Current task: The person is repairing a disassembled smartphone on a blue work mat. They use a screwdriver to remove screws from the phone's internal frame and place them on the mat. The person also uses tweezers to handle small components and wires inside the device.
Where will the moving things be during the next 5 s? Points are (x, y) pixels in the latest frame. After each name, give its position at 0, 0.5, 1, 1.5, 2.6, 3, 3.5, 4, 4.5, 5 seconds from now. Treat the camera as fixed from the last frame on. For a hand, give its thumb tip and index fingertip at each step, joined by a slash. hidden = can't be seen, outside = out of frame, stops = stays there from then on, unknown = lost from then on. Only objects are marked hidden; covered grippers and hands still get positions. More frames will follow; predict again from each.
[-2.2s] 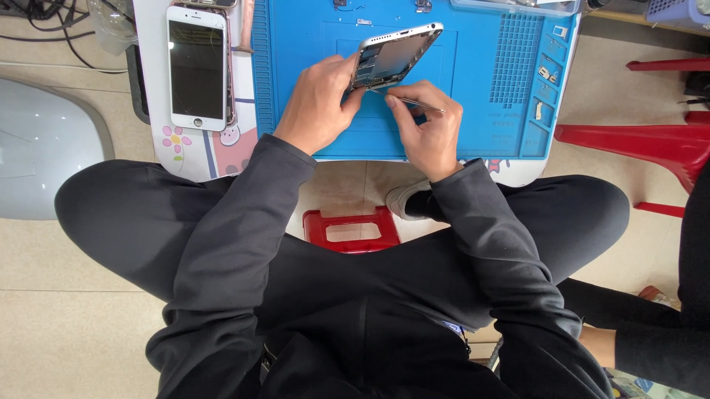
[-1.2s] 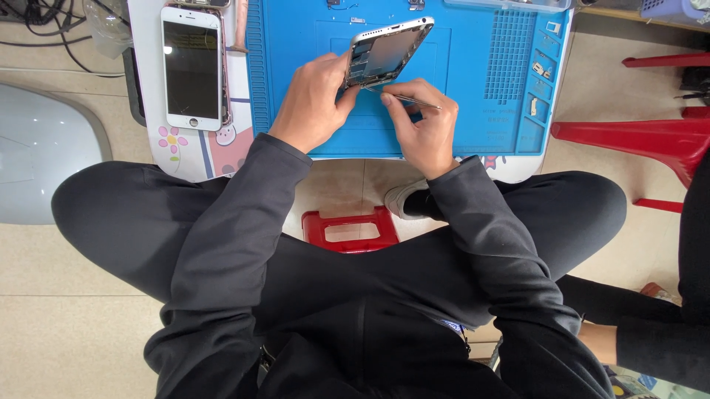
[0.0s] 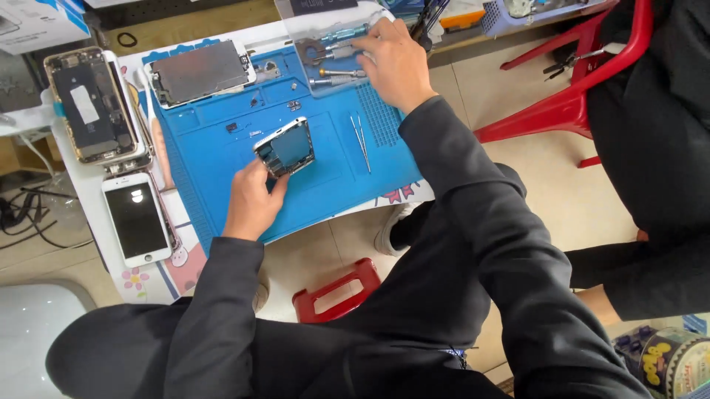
precision screwdriver with silver cap: (339, 52) (368, 50) (318, 159) (308, 156) stops
left hand: (286, 175)/(288, 162) (289, 177)/(285, 169) (280, 174)/(266, 153) (283, 171)/(269, 139) (285, 173)/(276, 143) stops
right hand: (360, 54)/(355, 43) (368, 52)/(369, 46) (314, 160)/(314, 161) (302, 158)/(306, 158) (295, 161)/(301, 158) stops

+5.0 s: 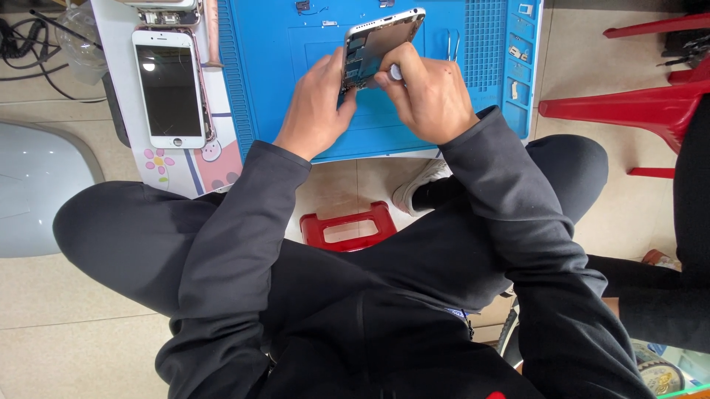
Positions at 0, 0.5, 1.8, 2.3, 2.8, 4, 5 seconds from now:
left hand: (355, 88)/(353, 49) (355, 87)/(356, 49) (356, 87)/(362, 49) (358, 88)/(367, 47) (357, 89)/(365, 65) (357, 90)/(361, 45) (358, 88)/(361, 49)

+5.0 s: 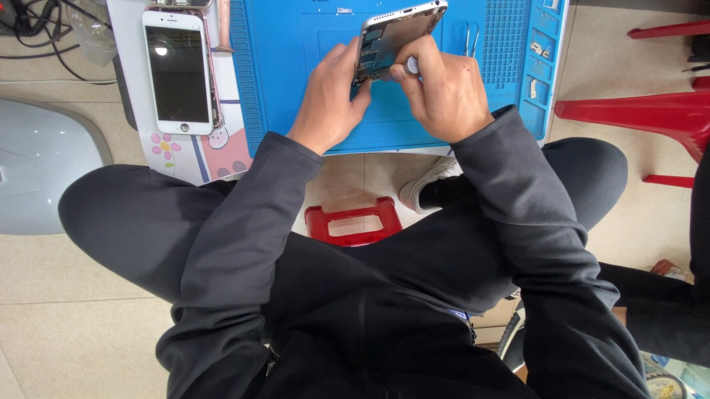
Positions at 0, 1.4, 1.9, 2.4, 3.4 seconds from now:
precision screwdriver with silver cap: (409, 67) (410, 67) (409, 66) (410, 66) (379, 61)
right hand: (396, 72)/(402, 64) (396, 73)/(399, 65) (395, 74)/(400, 63) (396, 71)/(402, 65) (375, 58)/(387, 58)

